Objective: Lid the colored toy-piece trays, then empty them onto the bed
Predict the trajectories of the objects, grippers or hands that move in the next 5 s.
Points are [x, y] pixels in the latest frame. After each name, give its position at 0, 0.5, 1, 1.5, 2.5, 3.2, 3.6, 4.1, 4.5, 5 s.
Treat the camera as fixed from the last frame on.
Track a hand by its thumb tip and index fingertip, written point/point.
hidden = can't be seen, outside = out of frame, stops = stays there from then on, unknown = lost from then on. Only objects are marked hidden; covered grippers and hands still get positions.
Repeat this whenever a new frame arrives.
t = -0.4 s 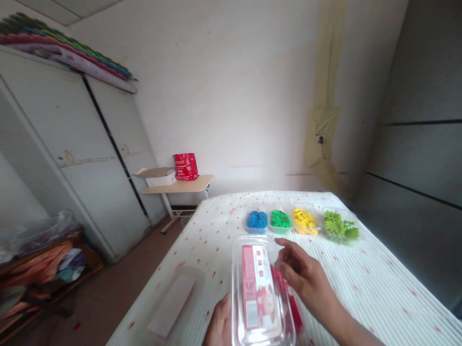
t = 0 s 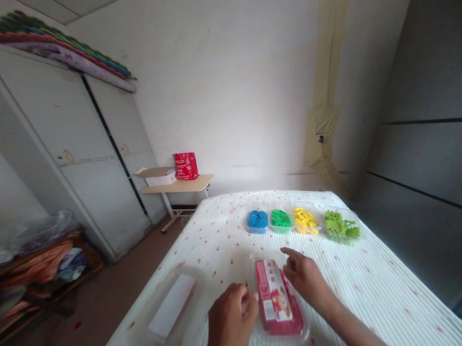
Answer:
clear tray of red pieces: [279, 304] [279, 304] [279, 300] [278, 301] [277, 301] outside [386, 310] stops
clear tray of blue pieces: [257, 221] [257, 221] [257, 221] [257, 221] [257, 221] [257, 221] [257, 221] [257, 221] [257, 221] [253, 254]
clear lid with pink label: [276, 293] [276, 293] [277, 290] [277, 291] [275, 291] [440, 341] [390, 302] stops
left hand: [252, 292]/[250, 304] [252, 280]/[246, 262] [256, 255]/[253, 266] [255, 255]/[254, 264] [247, 256]/[254, 258] [250, 258]/[253, 258] [253, 259]/[255, 258] [256, 261]/[258, 261] [250, 267]/[254, 264] [180, 323]/[171, 288]
right hand: [287, 265]/[278, 250] [290, 264]/[283, 252] [283, 257]/[285, 266] [283, 259]/[286, 265] [285, 268]/[290, 273] [420, 300]/[439, 311] [413, 279]/[424, 290] [326, 240]/[317, 231] [266, 233]/[259, 228] [259, 272]/[255, 276]

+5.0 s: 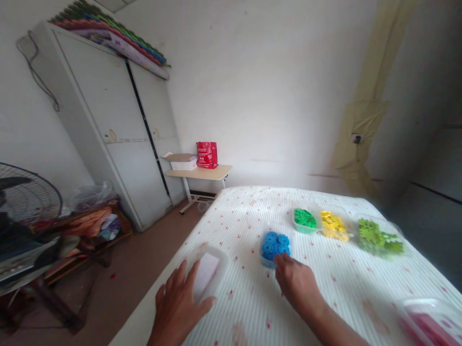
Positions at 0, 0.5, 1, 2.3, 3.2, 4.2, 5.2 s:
clear tray of blue pieces: [275, 248] [273, 265] [271, 287] [272, 286] [275, 293] [272, 288] [272, 288]
clear lid with pink label: [200, 278] [200, 276] [206, 269] [207, 270] [271, 276] [272, 282] [272, 282]
left hand: [206, 295]/[197, 263] [202, 295]/[197, 264] [205, 289]/[204, 259] [206, 281]/[201, 254] [250, 257]/[253, 246] [260, 246]/[256, 253] [260, 247]/[256, 254]

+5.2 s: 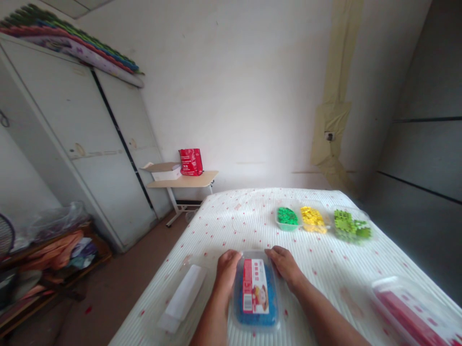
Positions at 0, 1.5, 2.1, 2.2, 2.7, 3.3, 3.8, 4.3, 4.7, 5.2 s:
clear tray of red pieces: [409, 317] [409, 317] outside outside outside [417, 309] stops
clear tray of blue pieces: [256, 293] [255, 292] [281, 296] [293, 297] [359, 317] [351, 299] stops
clear tray of green pieces: [287, 218] [287, 218] [287, 218] [287, 218] [287, 218] [286, 214] [275, 219] [238, 235] [237, 240] [237, 240]
clear tray of yellow pieces: [313, 219] [313, 219] [313, 219] [313, 219] [313, 219] [314, 217] [300, 222] [265, 234] stops
clear tray of lime leaf-shaped pieces: [351, 226] [351, 226] [351, 226] [351, 226] [351, 226] [351, 224] [330, 225] [291, 232] stops
clear lid with pink label: [415, 310] [415, 310] [452, 343] [450, 342] outside [422, 302] stops
clear lid with pink label: [256, 286] [255, 286] [281, 290] [293, 292] [359, 309] [357, 295] stops
left hand: [243, 252]/[240, 260] [242, 256]/[240, 259] [265, 263]/[264, 266] [275, 263]/[274, 265] [325, 269]/[326, 269] [306, 227]/[313, 221] [293, 228]/[293, 230] [255, 246]/[257, 247] [210, 280]/[207, 260] [198, 301]/[193, 275]
right hand: [266, 250]/[272, 259] [273, 250]/[271, 249] [406, 342]/[372, 279] [405, 336]/[376, 278] [422, 329]/[400, 291] [369, 229]/[371, 218] [345, 231]/[345, 215] [302, 237]/[302, 219] [319, 287]/[300, 257] [270, 326]/[257, 317]

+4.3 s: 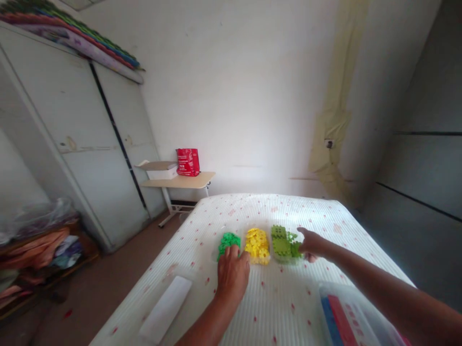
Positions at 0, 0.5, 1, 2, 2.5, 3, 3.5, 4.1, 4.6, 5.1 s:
clear tray of green pieces: [229, 245] [227, 251] [227, 251] [227, 251] [227, 251] [227, 251] [228, 254] [230, 308] stops
clear tray of yellow pieces: [257, 245] [255, 248] [255, 248] [255, 248] [255, 248] [254, 242] [254, 232] stops
clear lid with mauve label: [166, 308] [166, 308] [157, 312] [152, 316] [144, 301] [200, 261] [216, 252] [223, 288] [230, 295] [230, 296]
left hand: [245, 260]/[247, 260] [193, 297]/[192, 273] [177, 322]/[175, 289] [166, 313]/[177, 302] [147, 295]/[156, 280] [181, 252]/[182, 242] [204, 247]/[199, 239] [203, 283]/[201, 267] [209, 295]/[206, 280] [208, 289]/[201, 274]
right hand: [296, 251]/[297, 230] [312, 315]/[293, 278] outside/[241, 344] [252, 345]/outside [256, 319]/[241, 300] [257, 269]/[251, 255] [245, 272]/[237, 255] [254, 341]/[245, 330] [253, 316]/[250, 297] [254, 295]/[253, 290]

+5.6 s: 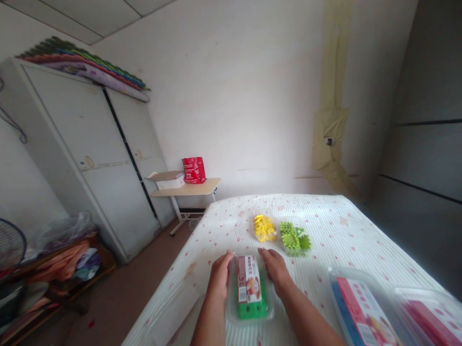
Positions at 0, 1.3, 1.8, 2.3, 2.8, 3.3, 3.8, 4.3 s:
clear tray of green pieces: [250, 292] [252, 293] [251, 294] [251, 293] [251, 294] [248, 296] [254, 295] [328, 244]
clear lid with mauve label: [249, 282] [250, 281] [248, 282] [249, 282] [249, 283] [246, 283] [251, 282] [326, 232]
left hand: [235, 254]/[235, 260] [235, 256]/[237, 260] [233, 258]/[236, 256] [236, 263]/[237, 259] [236, 265]/[236, 271] [234, 264]/[234, 271] [232, 257]/[239, 255] [232, 256]/[238, 254]

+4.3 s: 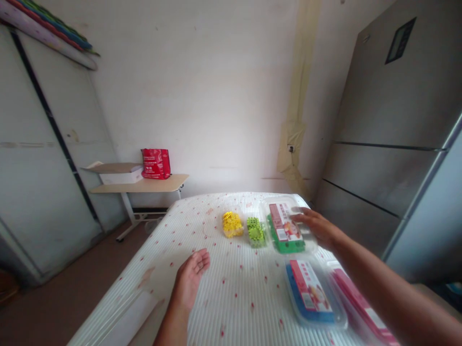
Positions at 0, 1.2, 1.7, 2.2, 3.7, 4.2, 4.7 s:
clear tray of green pieces: [286, 233] [324, 240] stops
clear lid with mauve label: [285, 223] [323, 234] stops
clear lid with pink label: [130, 319] [130, 319] [130, 319] [137, 317] hidden [207, 290] [222, 288]
left hand: [199, 254]/[205, 251] [204, 257]/[208, 254] [207, 256]/[210, 254] [162, 292]/[161, 282] unknown
right hand: [291, 217]/[288, 212] [327, 229]/[327, 232] unknown

